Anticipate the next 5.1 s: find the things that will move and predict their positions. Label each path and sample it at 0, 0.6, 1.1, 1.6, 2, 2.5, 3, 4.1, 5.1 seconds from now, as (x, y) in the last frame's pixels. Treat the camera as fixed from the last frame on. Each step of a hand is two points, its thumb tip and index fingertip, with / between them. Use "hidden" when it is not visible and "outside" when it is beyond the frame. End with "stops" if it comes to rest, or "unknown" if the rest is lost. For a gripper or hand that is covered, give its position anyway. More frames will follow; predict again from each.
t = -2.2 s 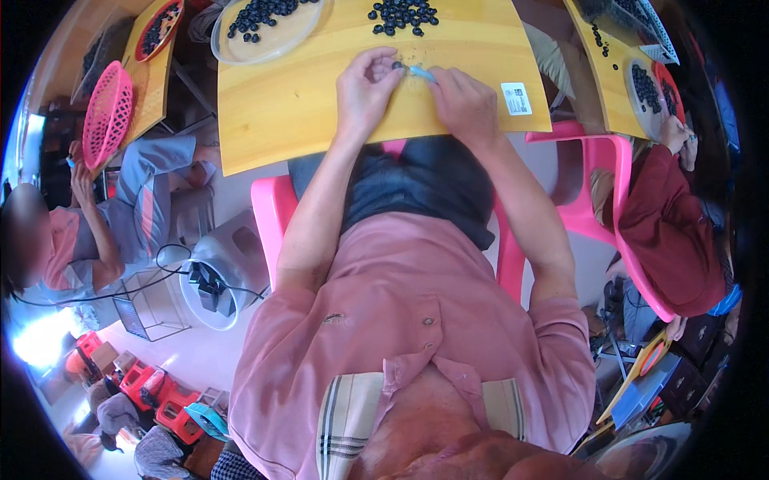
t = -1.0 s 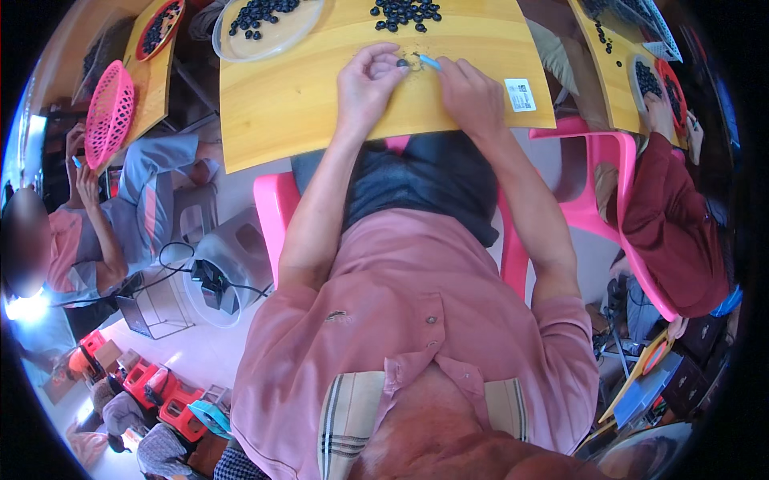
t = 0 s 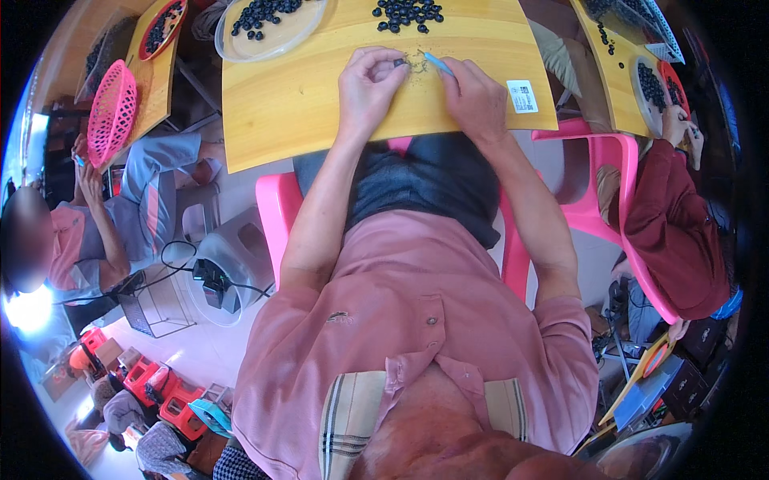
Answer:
small light-blue knife: (437, 64) (423, 69) (422, 70) (428, 62) (432, 65) (431, 66) (432, 67) (422, 73) (430, 66)
small black bead: hidden hidden hidden hidden hidden hidden (374, 36) (403, 66) hidden
left hand: (406, 67)/(397, 54) (406, 67)/(398, 51) (405, 71)/(399, 51) (397, 66)/(393, 54) (295, 9)/outside (381, 30)/(381, 18) (380, 42)/(376, 31) (406, 75)/(400, 56) (289, 8)/outside

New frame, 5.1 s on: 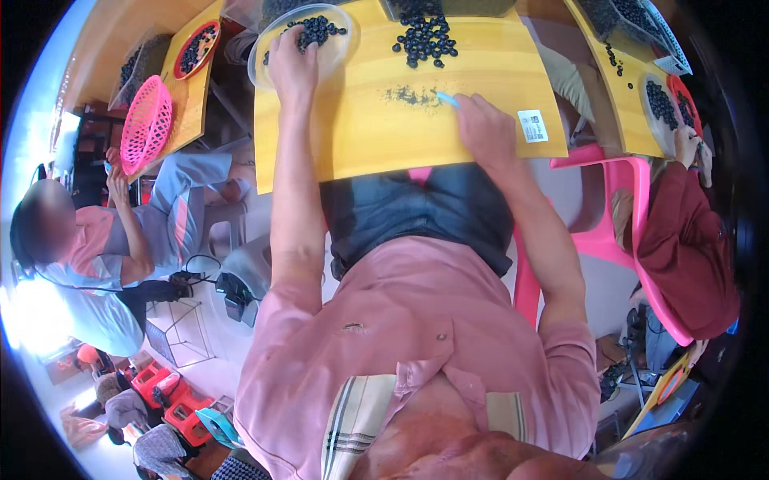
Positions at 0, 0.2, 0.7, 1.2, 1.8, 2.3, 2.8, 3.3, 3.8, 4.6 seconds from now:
small black bead: hidden hidden hidden (410, 89) (424, 97) (425, 95) (384, 79) (301, 63) stops
small black bead: hidden hidden (413, 62) (413, 62) (413, 62) (413, 62) (413, 62) (413, 62) (408, 68) (421, 98)
left hand: (317, 40)/(307, 30) (383, 42)/(374, 33) (403, 46)/(390, 42) (414, 91)/(412, 80) (427, 102)/(421, 86) (428, 102)/(418, 83) (383, 81)/(379, 71) (401, 63)/(401, 52) (407, 73)/(412, 63) (423, 103)/(418, 90)

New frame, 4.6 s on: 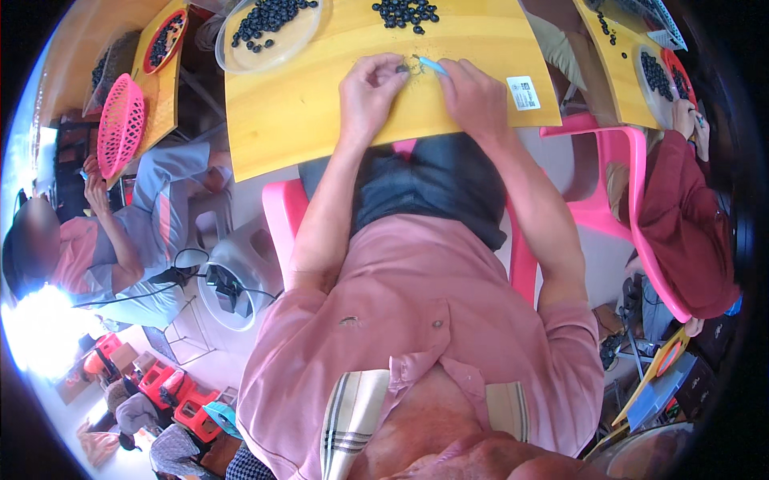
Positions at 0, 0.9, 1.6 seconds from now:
small black bead: (401, 68) (403, 70) (336, 47)
left hand: (404, 74)/(397, 61) (408, 77)/(399, 59) (339, 51)/(333, 43)

